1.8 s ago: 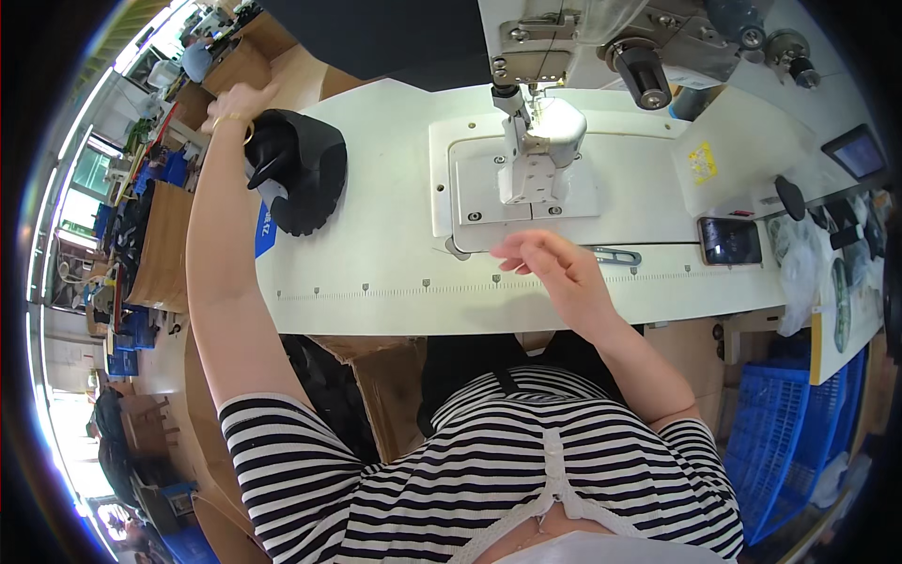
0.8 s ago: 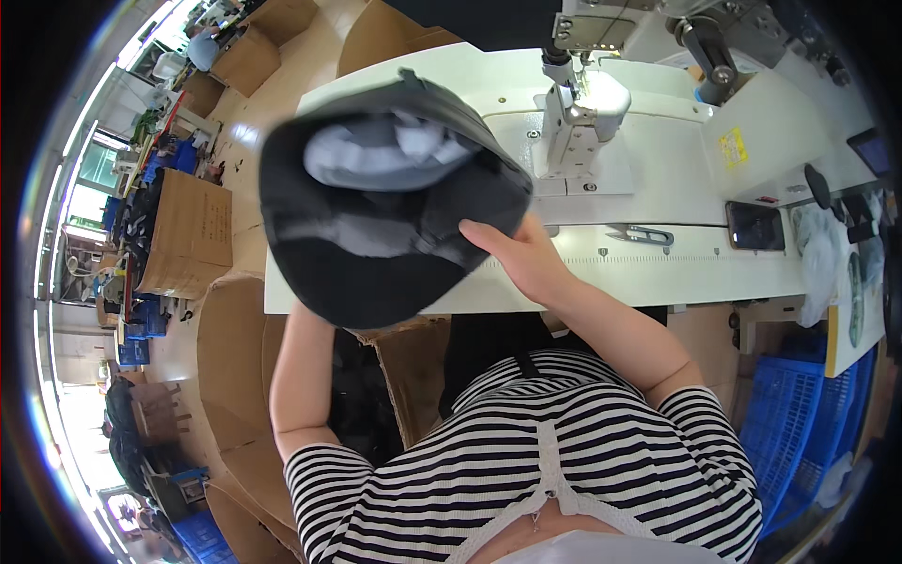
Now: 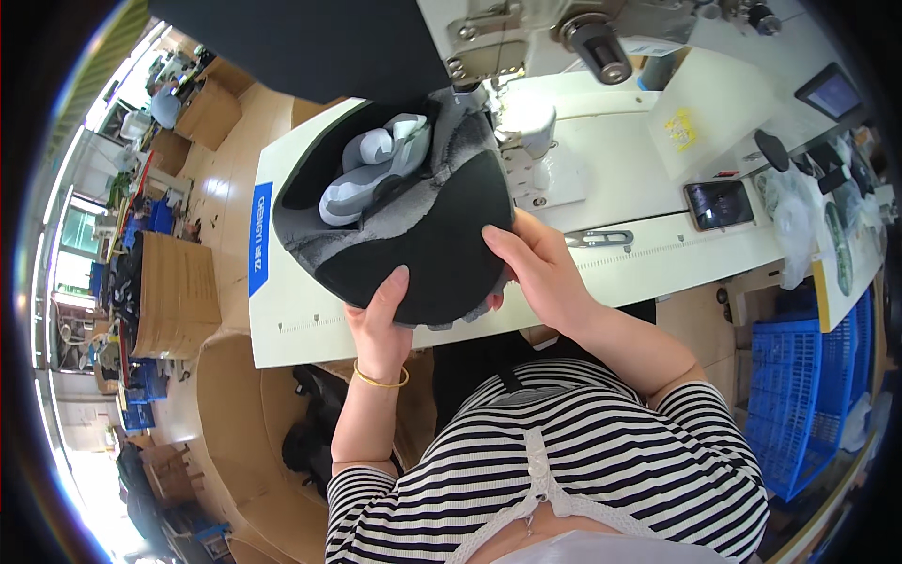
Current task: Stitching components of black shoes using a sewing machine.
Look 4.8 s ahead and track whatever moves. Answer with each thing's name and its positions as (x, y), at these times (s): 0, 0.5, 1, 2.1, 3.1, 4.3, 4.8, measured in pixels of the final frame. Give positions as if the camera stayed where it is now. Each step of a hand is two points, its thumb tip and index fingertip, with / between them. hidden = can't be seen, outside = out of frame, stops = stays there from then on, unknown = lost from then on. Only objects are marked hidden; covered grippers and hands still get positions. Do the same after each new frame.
black shoe upper with grey lining: (397, 204) (398, 186) (400, 179) (394, 161) (379, 173) (374, 209) (375, 211)
left hand: (402, 271)/(380, 236) (398, 221)/(379, 182) (386, 231)/(378, 188) (407, 191)/(392, 155) (466, 162)/(473, 154) (252, 168)/(271, 152) (246, 204)/(263, 185)
right hand: (493, 233)/(474, 240) (499, 186)/(480, 196) (498, 180)/(479, 199) (501, 162)/(480, 188) (502, 153)/(494, 183) (497, 174)/(483, 192) (501, 179)/(477, 182)

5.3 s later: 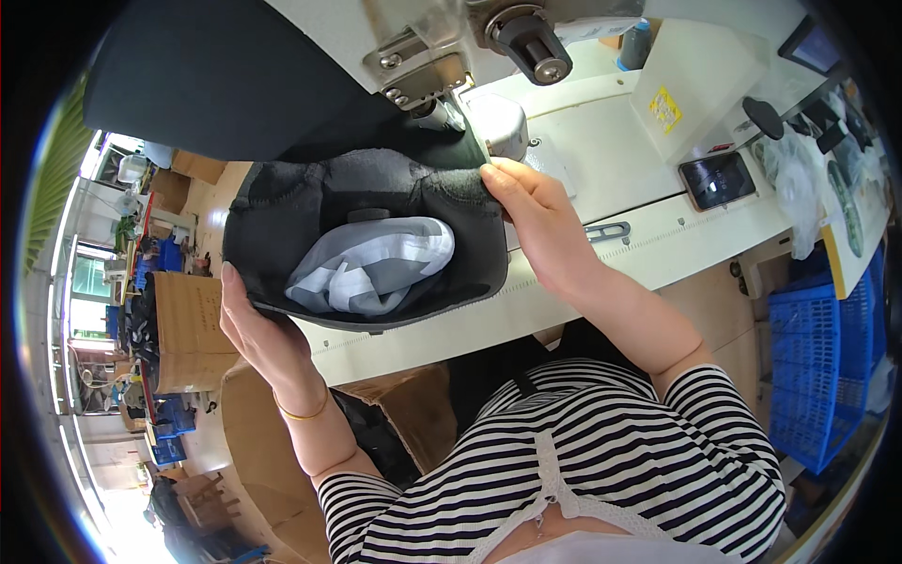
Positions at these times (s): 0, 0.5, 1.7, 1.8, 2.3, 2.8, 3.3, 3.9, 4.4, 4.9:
black shoe upper with grey lining: hidden hidden hidden hidden hidden hidden hidden (336, 470) (273, 380) (490, 259)
black shoe upper with grey lining: hidden hidden hidden hidden (398, 438) (398, 438) (409, 430) (375, 524) (224, 477) (237, 251)
left hand: (229, 275)/(240, 258) (229, 245)/(251, 227) (211, 287)/(194, 286) (242, 391)/(237, 393) (487, 468)/(457, 458) (464, 419)/(440, 418) (445, 415)/(441, 411) (360, 525)/(353, 511) (277, 501)/(284, 477) (199, 303)/(202, 290)
right hand: (487, 176)/(464, 186) (486, 168)/(480, 198) (434, 318)/(427, 325) (409, 342)/(410, 348) (325, 401)/(314, 397) (326, 397)/(314, 395) (334, 391)/(321, 389) (330, 403)/(321, 395) (366, 370)/(347, 339) (618, 306)/(599, 276)

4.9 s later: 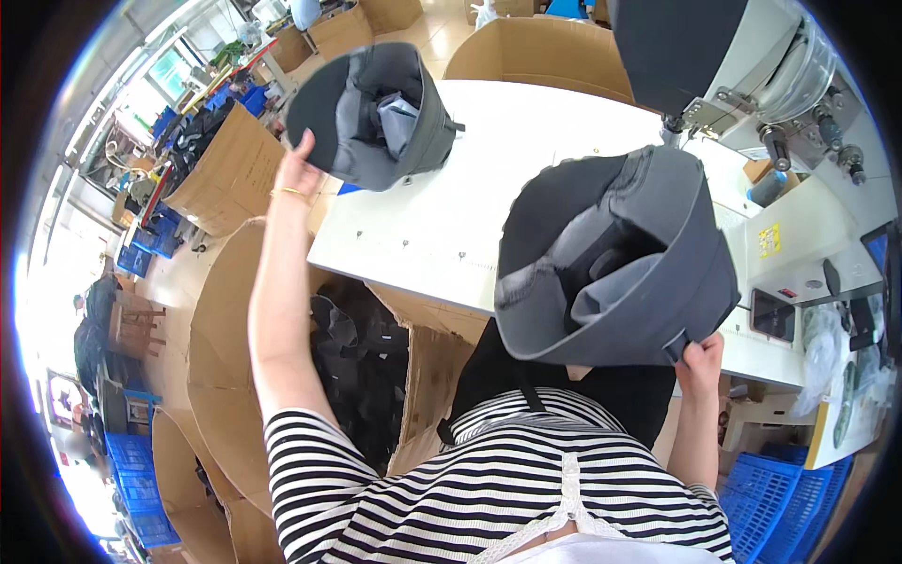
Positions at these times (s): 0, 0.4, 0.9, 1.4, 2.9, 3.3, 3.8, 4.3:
black shoe upper with grey lining: (613, 261) (597, 278) (518, 214) (555, 222) (587, 162) stops
black shoe upper with grey lining: (369, 117) (392, 125) (396, 117) stops
left hand: (306, 129)/(315, 122) (362, 174)/(395, 186) (414, 233)/(424, 209) (529, 323)/(525, 297) (555, 184)/(565, 154) (547, 183)/(558, 151) (531, 166)/(545, 148) (553, 202)/(574, 169)
right hand: (690, 348)/(680, 323) (665, 352)/(657, 328) (653, 201)/(626, 202) (589, 282)/(583, 277) (651, 216)/(638, 220) (644, 217)/(630, 219) (645, 214)/(634, 221) (652, 223)/(634, 221)

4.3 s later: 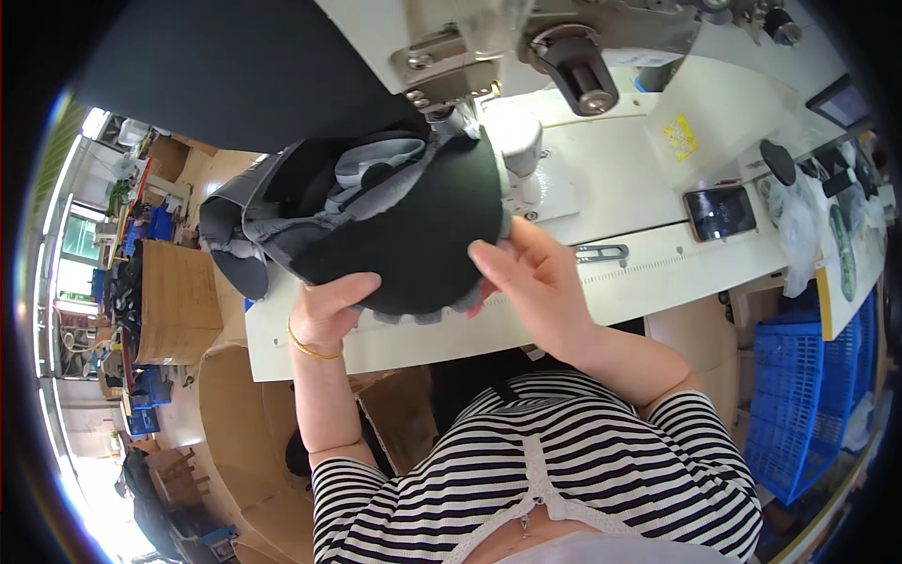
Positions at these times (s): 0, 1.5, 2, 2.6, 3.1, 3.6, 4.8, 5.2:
black shoe upper with grey lining: (378, 219) (363, 187) (365, 233) (386, 231) (372, 241) (378, 230) (370, 211) (374, 211)
left hand: (366, 280)/(370, 228) (413, 197)/(391, 161) (459, 190)/(466, 176) (242, 210)/(266, 175) (247, 204)/(263, 179) (254, 225)/(235, 209) (229, 195)/(247, 180) (234, 186)/(250, 172)
right hand: (477, 245)/(463, 246) (473, 175)/(455, 200) (494, 164)/(477, 190) (463, 214)/(440, 224) (481, 196)/(459, 212) (496, 234)/(470, 223) (494, 196)/(497, 220) (497, 206)/(509, 229)

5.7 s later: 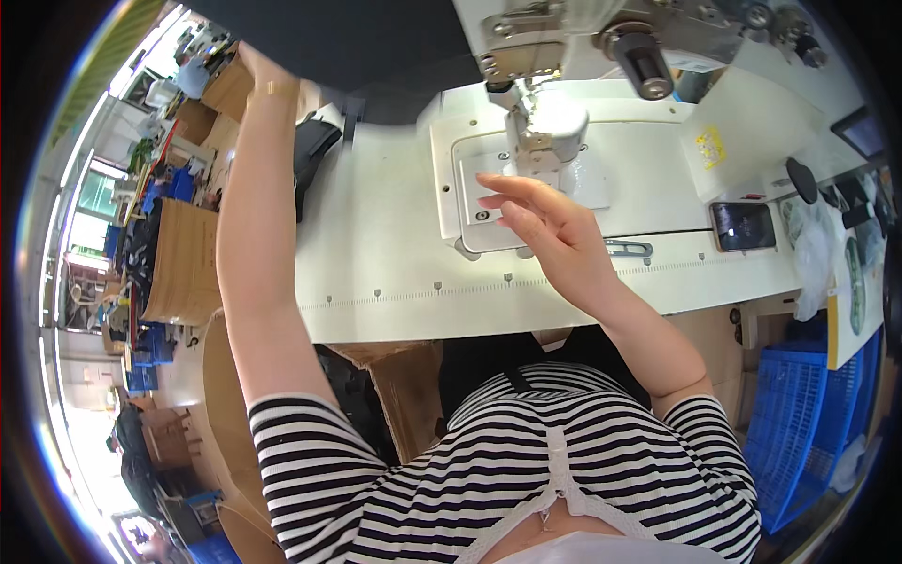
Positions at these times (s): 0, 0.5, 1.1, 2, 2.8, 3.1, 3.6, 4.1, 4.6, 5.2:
black shoe upper with grey lining: (310, 152) (278, 188) (382, 219) (428, 189) (426, 182) (428, 181) (428, 171) (427, 151) (418, 147) (415, 169)
left hand: (284, 44)/(286, 45) (239, 192)/(236, 205) (327, 279)/(343, 261) (393, 223)/(395, 185) (387, 221)/(389, 181) (393, 223)/(393, 182) (398, 220)/(403, 172) (410, 184)/(405, 146) (435, 176)/(418, 139) (483, 170)/(484, 152)
right hand: (511, 211)/(497, 182) (496, 252)/(479, 243) (449, 233)/(440, 221) (529, 183)/(507, 190) (521, 187)/(504, 196) (520, 191)/(507, 207) (523, 189)/(503, 201) (516, 165)/(494, 178) (521, 156)/(502, 174) (536, 150)/(519, 174)

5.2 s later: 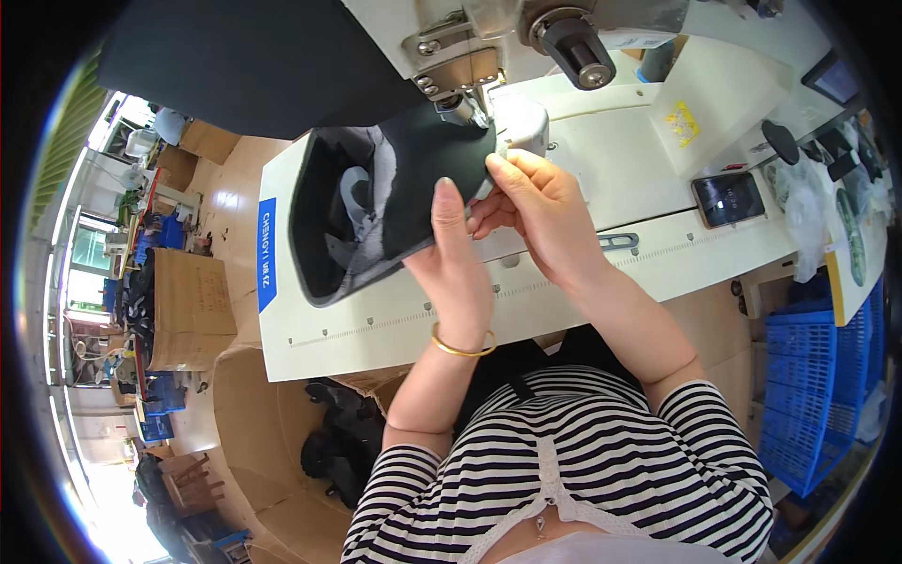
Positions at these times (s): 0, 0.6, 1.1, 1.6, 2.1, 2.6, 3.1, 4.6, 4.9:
black shoe upper with grey lining: (383, 197) (383, 211) (377, 221) (374, 227) (370, 220) (373, 212) (378, 217) hidden hidden
left hand: (448, 189)/(448, 170) (276, 163)/(305, 149) (252, 182)/(286, 160) (228, 218)/(254, 191) (218, 231)/(247, 199) (220, 226)/(248, 193) (248, 208)/(267, 193) (449, 437)/(444, 454) (446, 434)/(434, 439)
right hand: (499, 160)/(485, 186) (472, 206)/(447, 216) (491, 189)/(460, 200) (495, 212)/(469, 218) (504, 179)/(481, 200) (500, 170)/(475, 179) (502, 186)/(482, 180) (338, 382)/(308, 367) (341, 386)/(309, 360)

